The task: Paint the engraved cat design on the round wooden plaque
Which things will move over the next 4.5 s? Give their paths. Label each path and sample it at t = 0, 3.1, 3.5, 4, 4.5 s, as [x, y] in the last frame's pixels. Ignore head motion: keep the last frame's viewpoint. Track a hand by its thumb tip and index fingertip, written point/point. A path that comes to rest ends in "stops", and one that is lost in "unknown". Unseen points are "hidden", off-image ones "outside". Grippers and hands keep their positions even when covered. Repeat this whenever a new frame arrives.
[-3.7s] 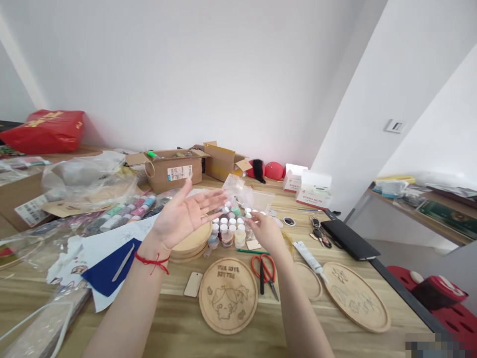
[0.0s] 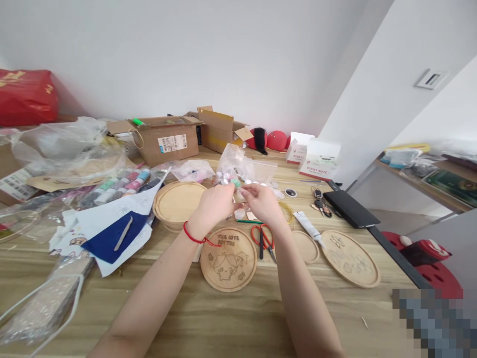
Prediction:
small translucent plastic cup: hidden [259, 181] [244, 185] [236, 181] [236, 186]
right hand: [241, 191]/[238, 191] [262, 170]/[259, 156] [252, 174]/[236, 169] [238, 189]/[232, 172] [249, 186]/[231, 179]

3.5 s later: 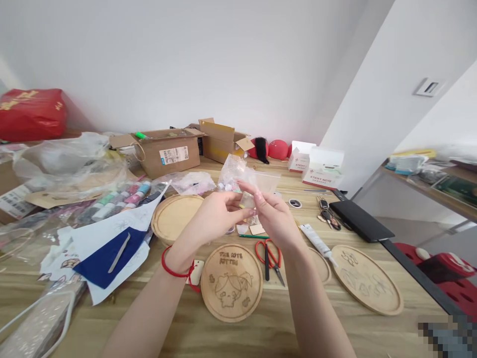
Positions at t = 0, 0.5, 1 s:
small translucent plastic cup: [247, 201] [239, 196] [240, 202]
left hand: [256, 210]/[253, 209] [240, 207]/[243, 194] [248, 208]/[246, 210]
right hand: [256, 190]/[239, 184] [241, 206]/[234, 188] [254, 203]/[234, 197]

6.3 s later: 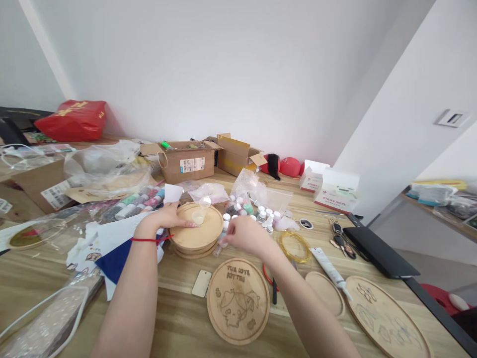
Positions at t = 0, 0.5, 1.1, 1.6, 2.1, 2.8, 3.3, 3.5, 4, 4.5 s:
small clear jar of yellow pigment: hidden hidden hidden hidden hidden [240, 216] [236, 210] [231, 215] [227, 217] [227, 218]
white jar lid: hidden hidden hidden hidden hidden [241, 211] [237, 203] [232, 206] [231, 209] [226, 208]
left hand: [197, 225]/[190, 209] [194, 220]/[189, 219] [189, 213]/[186, 207] [194, 201]/[192, 198] [198, 199]/[196, 200] [243, 223]/[230, 228] [240, 213]/[231, 213] [236, 209]/[239, 198] [233, 211]/[237, 203] [229, 207]/[234, 203]
right hand: [223, 240]/[228, 240] [197, 251]/[207, 250] [257, 214]/[253, 212] [254, 215]/[248, 217] [255, 208]/[248, 209] [241, 216]/[245, 208] [229, 222]/[229, 210] [225, 226]/[230, 202] [217, 225]/[226, 207] [217, 226]/[224, 213]

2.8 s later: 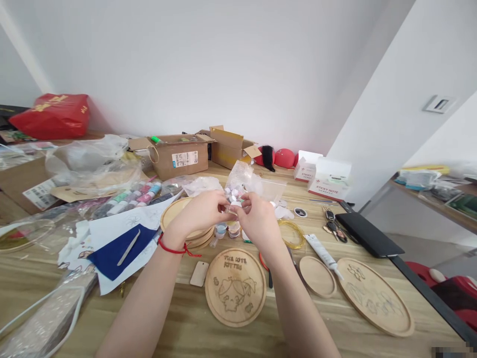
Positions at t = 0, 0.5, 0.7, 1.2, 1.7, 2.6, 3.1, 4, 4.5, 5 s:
small clear jar of yellow pigment: [235, 207] [230, 201] [225, 206] [221, 209] [221, 209] [226, 206] [233, 202] [234, 203] [230, 205] [230, 201]
white jar lid: [236, 202] [231, 194] [226, 198] [225, 201] [220, 199] [226, 198] [182, 181] [176, 205] [176, 210] hidden
left hand: [238, 214]/[225, 219] [234, 204]/[226, 204] [230, 200]/[233, 188] [227, 202]/[231, 194] [223, 198]/[228, 194] [228, 196]/[230, 197] [190, 186]/[183, 178] [177, 214]/[179, 205] [176, 214]/[177, 202] [234, 215]/[227, 214]
right hand: [236, 206]/[239, 199] [223, 213]/[224, 202] [219, 218]/[225, 193] [212, 216]/[220, 199] [212, 217]/[218, 204] [215, 215]/[230, 209] [223, 211]/[237, 203] [225, 213]/[235, 204] [222, 216]/[229, 210] [224, 210]/[235, 193]

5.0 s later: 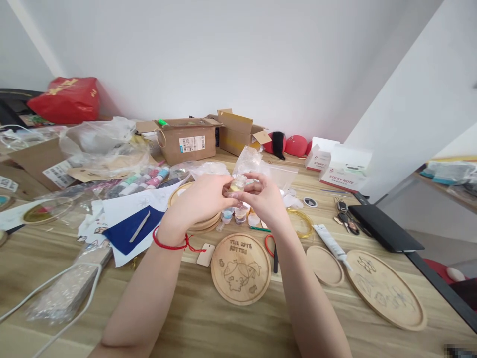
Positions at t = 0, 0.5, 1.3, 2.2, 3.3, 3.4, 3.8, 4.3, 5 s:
small clear jar of yellow pigment: [236, 185] [229, 181] [206, 176] [200, 181] [206, 188] [208, 189] [209, 189] [208, 189] [197, 186]
dark-handled palette knife: [314, 268] [314, 268] [303, 260] hidden [242, 169] [241, 170] [237, 168] [225, 171] [213, 175]
left hand: [240, 200]/[233, 198] [235, 193]/[231, 185] [212, 186]/[207, 175] [203, 191]/[201, 182] [205, 198]/[210, 185] [206, 199]/[214, 185] [207, 199]/[217, 184] [206, 198]/[216, 183] [198, 195]/[207, 181]
right hand: [230, 194]/[241, 177] [259, 192]/[266, 177] [312, 272]/[304, 258] unknown

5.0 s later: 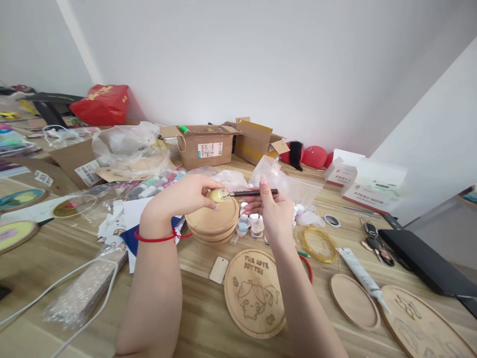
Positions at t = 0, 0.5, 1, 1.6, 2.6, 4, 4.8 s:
small clear jar of yellow pigment: [217, 195] [208, 188] [201, 189] [189, 187] [197, 190] stops
dark-handled palette knife: [249, 193] [239, 188] [239, 186] [236, 192] [233, 194] [238, 190] [235, 194]
left hand: [218, 205]/[228, 191] [210, 198]/[218, 186] [202, 199]/[210, 185] [190, 197]/[195, 184] [199, 199]/[206, 187] stops
right hand: [260, 177]/[250, 191] [251, 180]/[244, 187] [252, 181]/[246, 188] [246, 185]/[243, 192] [238, 190]/[236, 192] [247, 184]/[243, 190] [241, 187]/[240, 193]

